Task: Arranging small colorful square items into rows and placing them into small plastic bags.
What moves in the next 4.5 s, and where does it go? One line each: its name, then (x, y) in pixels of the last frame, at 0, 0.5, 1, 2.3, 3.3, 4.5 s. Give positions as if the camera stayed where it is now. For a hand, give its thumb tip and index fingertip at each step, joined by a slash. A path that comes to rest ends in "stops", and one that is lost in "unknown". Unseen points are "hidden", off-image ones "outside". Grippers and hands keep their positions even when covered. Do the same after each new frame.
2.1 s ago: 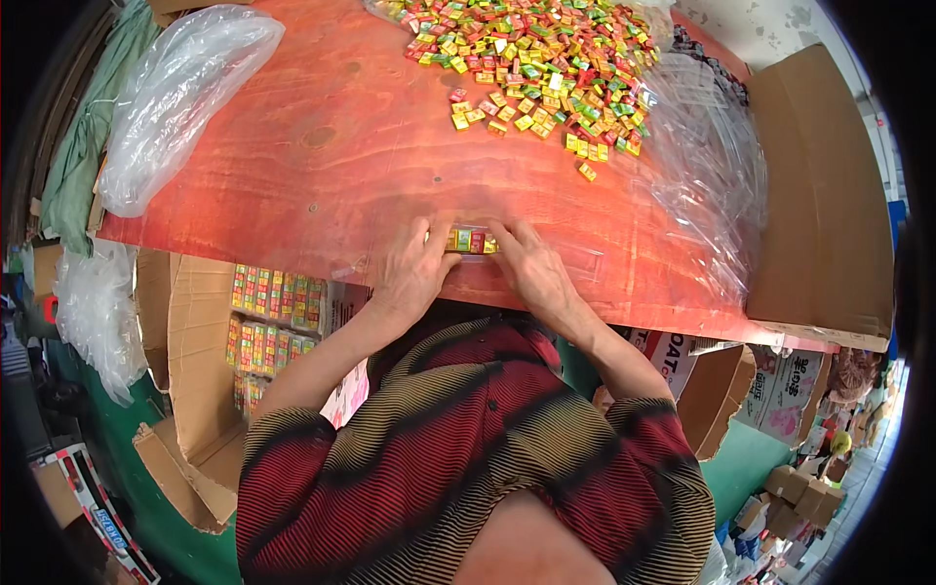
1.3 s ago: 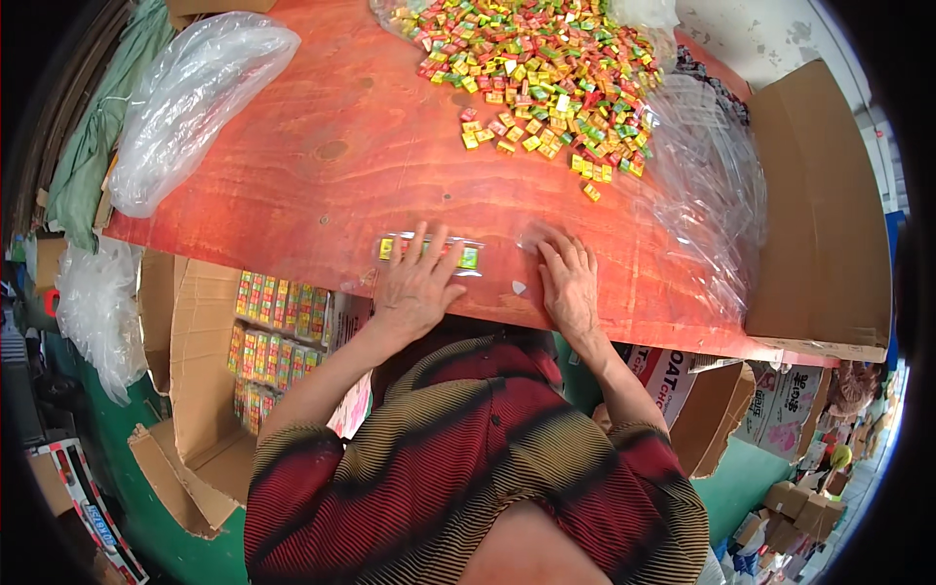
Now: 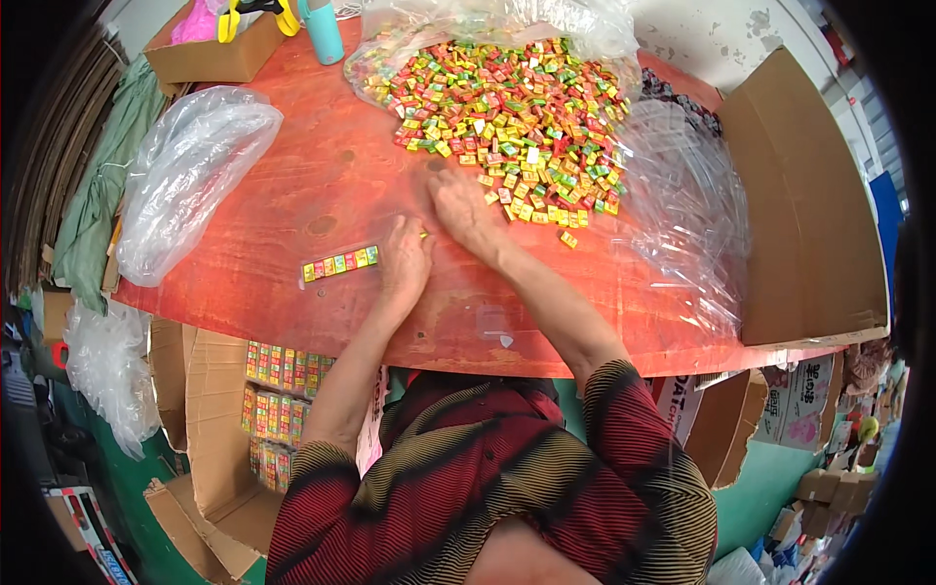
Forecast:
row of colorful square items: hidden (441, 236) (483, 237) (487, 232) (482, 235) (517, 243)
left hand: (433, 240)/(424, 230) (451, 247)/(443, 217) (485, 253)/(485, 224) (493, 247)/(488, 226) (486, 250)/(481, 229) (507, 258)/(509, 230)
right hand: (444, 192)/(437, 181) (486, 235)/(487, 219) (496, 239)/(497, 230) (547, 187)/(551, 182) (524, 227)/(531, 216) (537, 261)/(542, 238)

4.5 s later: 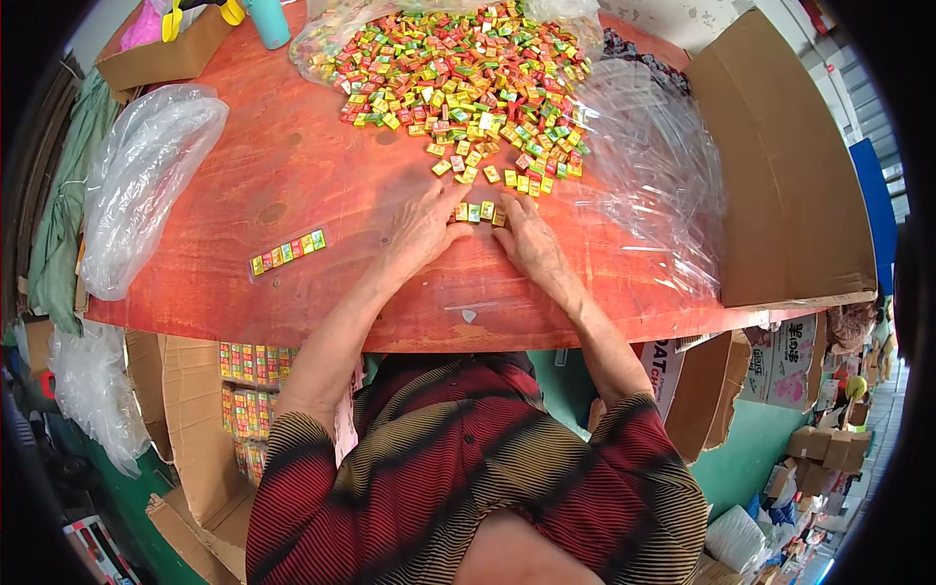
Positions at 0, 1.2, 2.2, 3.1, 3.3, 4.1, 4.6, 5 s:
row of colorful square items: (477, 212) (468, 216) (479, 217) (461, 221) (460, 222) (469, 221) (488, 299) (480, 292)
left hand: (467, 228)/(468, 199) (458, 232)/(458, 199) (481, 232)/(480, 208) (466, 237)/(464, 214) (464, 238)/(463, 214) (469, 234)/(467, 214) (487, 322)/(475, 284) (476, 325)/(463, 279)
right hand: (500, 229)/(504, 205) (522, 220)/(525, 203) (539, 180)/(540, 177) (492, 218)/(498, 213) (497, 228)/(507, 213) (492, 240)/(485, 217) (517, 320)/(519, 288) (491, 344)/(514, 287)

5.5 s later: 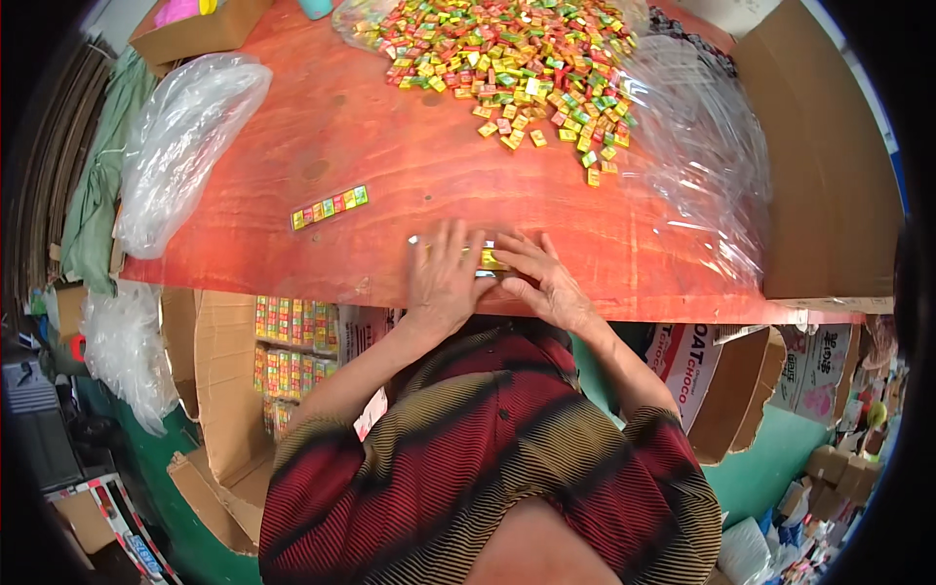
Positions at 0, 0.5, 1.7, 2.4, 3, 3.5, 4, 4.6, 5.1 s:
small clear plastic pack: (465, 256) (332, 222) (306, 213) stops
row of colorful square items: (475, 256) (337, 220) (305, 212) stops
small clear plastic pack: hidden (654, 245) (498, 245) (464, 255) (464, 255) (464, 255) (474, 254) (465, 246) (465, 246)
small clear plastic pack: hidden hidden (570, 217) (560, 228) (555, 233) (552, 236) (553, 235) hidden hidden
left hand: (490, 281)/(478, 233) (349, 233)/(331, 202) (487, 280)/(492, 249) (401, 236)/(376, 200) (370, 146)/(350, 118) (457, 118)/(444, 97) (483, 236)/(470, 201) (458, 161)/(458, 150) (458, 174)/(462, 149)
right hand: (503, 293)/(496, 253) (640, 260)/(656, 241) (574, 241)/(572, 233) (514, 266)/(514, 227) (481, 204)/(470, 168) (503, 166)/(497, 140) (547, 247)/(549, 215) (479, 160)/(472, 147) (503, 180)/(500, 168)

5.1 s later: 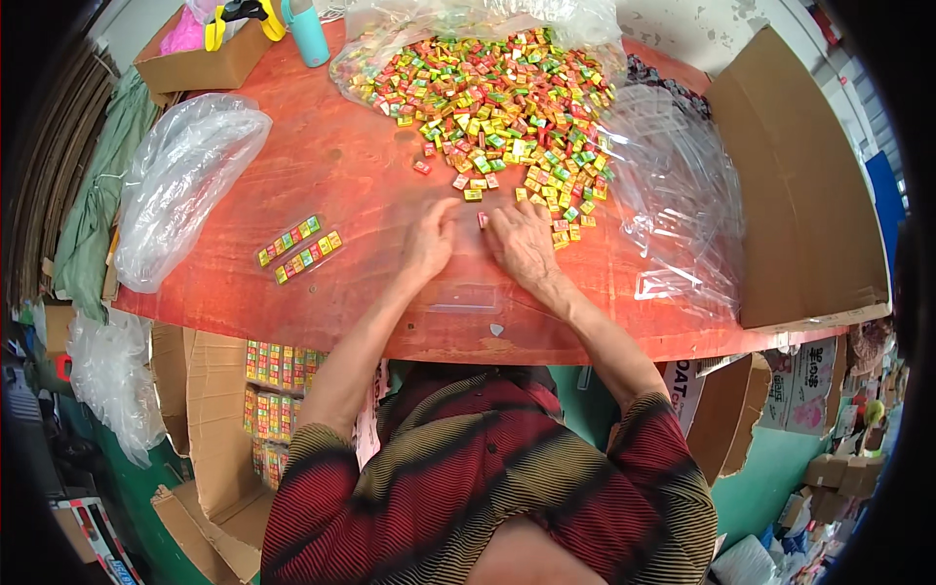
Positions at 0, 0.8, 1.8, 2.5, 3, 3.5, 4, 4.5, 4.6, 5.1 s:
row of colorful square items: hidden hidden (453, 224) (462, 227) (482, 229) (490, 238) (503, 240) (499, 239) stops
left hand: (454, 228)/(459, 204) (490, 239)/(493, 221) (451, 242)/(453, 205) (463, 245)/(461, 216) (495, 247)/(493, 212) (497, 249)/(499, 223) (500, 247)/(496, 225) (502, 253)/(502, 233) (497, 252)/(495, 232) (496, 249)/(495, 228)
right hand: (497, 235)/(495, 224) (516, 227)/(516, 212) (466, 234)/(459, 200) (483, 233)/(479, 218) (527, 229)/(523, 209) (508, 248)/(503, 231) (524, 248)/(527, 229) (541, 254)/(547, 242) (529, 255)/(532, 242) (550, 258)/(551, 245)

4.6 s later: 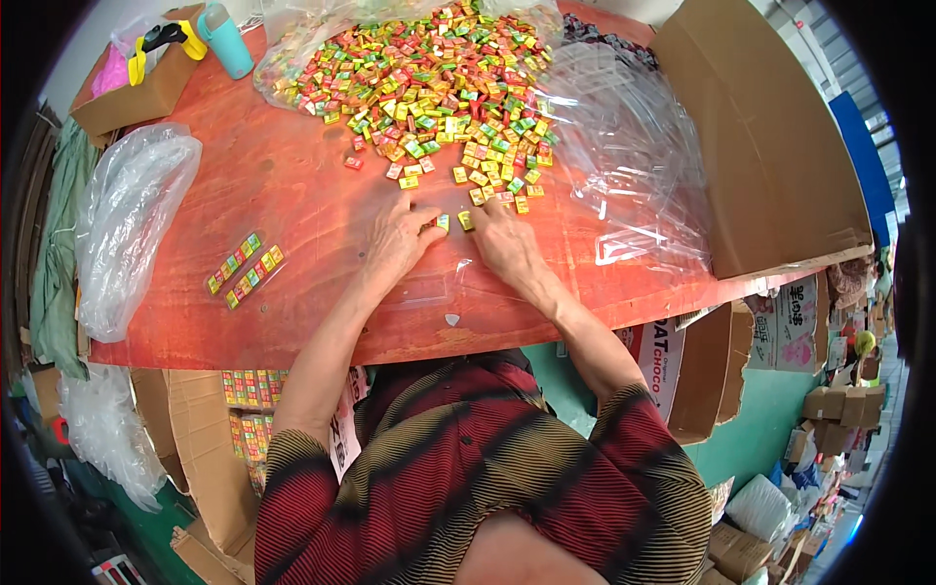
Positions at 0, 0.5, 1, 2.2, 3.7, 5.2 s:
small clear plastic pack: (417, 292) (417, 292) (417, 292) (417, 292) (392, 286) (314, 277)
small clear plastic pack: (486, 272) (486, 272) (486, 272) (486, 272) (487, 271) (451, 295)
row of colorful square items: (440, 222) (440, 221) (446, 221) (442, 230) (387, 288) (314, 278)
left hand: (445, 237)/(441, 217) (445, 233)/(441, 212) (446, 233)/(442, 213) (443, 242)/(441, 218) (437, 317)/(415, 270) (370, 191)/(363, 166)
right hand: (480, 234)/(482, 220) (503, 234)/(502, 221) (471, 239)/(465, 207) (469, 241)/(458, 216) (491, 299)/(489, 268) (411, 182)/(405, 169)

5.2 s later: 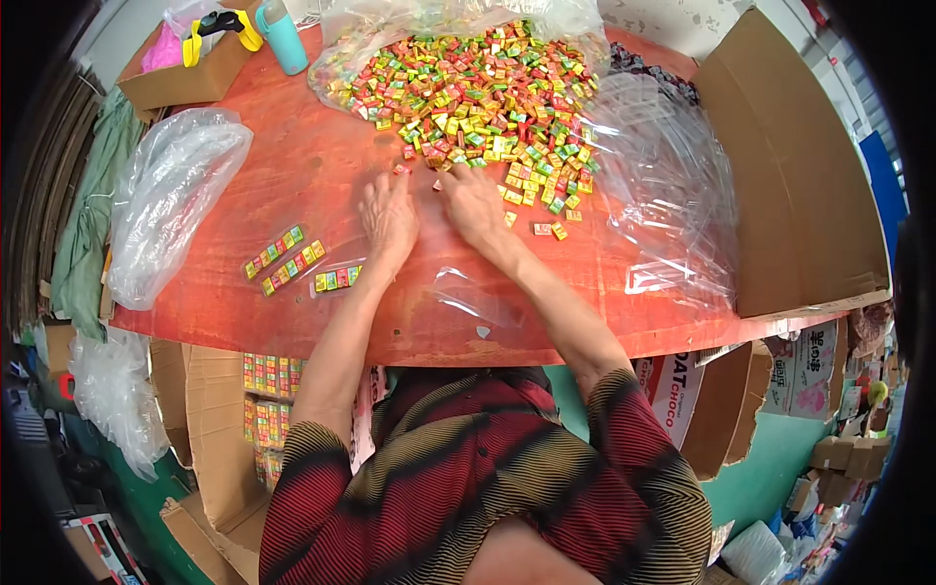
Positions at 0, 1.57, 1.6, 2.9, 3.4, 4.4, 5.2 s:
left hand: (412, 200)/(407, 175) (497, 252)/(500, 219) (494, 251)/(498, 219) (476, 246)/(479, 221) (477, 246)/(476, 224) (462, 248)/(463, 216) (485, 243)/(485, 216)
right hand: (452, 195)/(448, 182) (547, 203)/(551, 196) (546, 204)/(549, 197) (550, 212)/(562, 206) (556, 218)/(556, 204) (466, 172)/(473, 162) (527, 233)/(534, 221)

